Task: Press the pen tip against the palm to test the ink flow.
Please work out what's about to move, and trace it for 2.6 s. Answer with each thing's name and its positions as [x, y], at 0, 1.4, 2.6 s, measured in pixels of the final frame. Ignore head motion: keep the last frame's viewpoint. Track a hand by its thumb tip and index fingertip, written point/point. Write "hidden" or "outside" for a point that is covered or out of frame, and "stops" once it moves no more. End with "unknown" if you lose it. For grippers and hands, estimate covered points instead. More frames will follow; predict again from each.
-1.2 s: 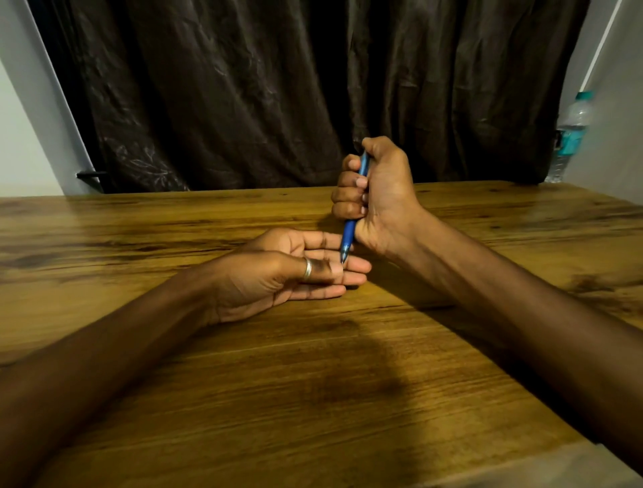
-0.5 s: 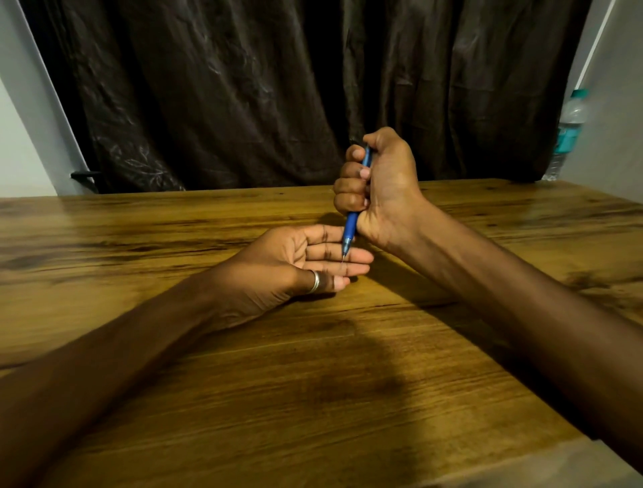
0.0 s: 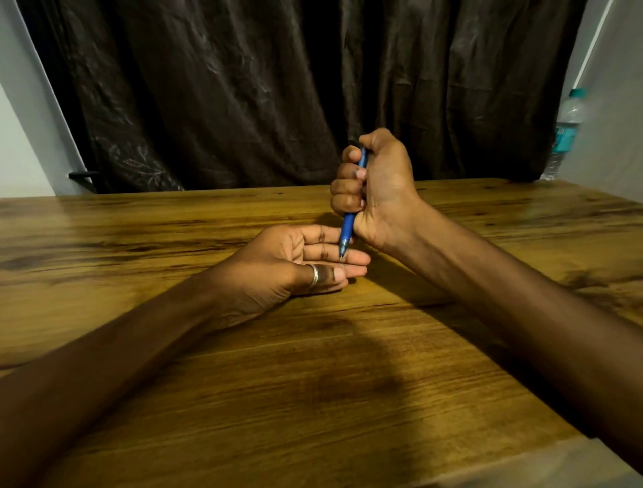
blue ballpoint pen: [353, 201] [320, 200] [337, 259]
left hand: [339, 279]/[354, 240] [314, 224]/[316, 223] [315, 250]/[321, 248]
right hand: [360, 142]/[357, 158] [315, 185]/[311, 187] [324, 250]/[339, 257]

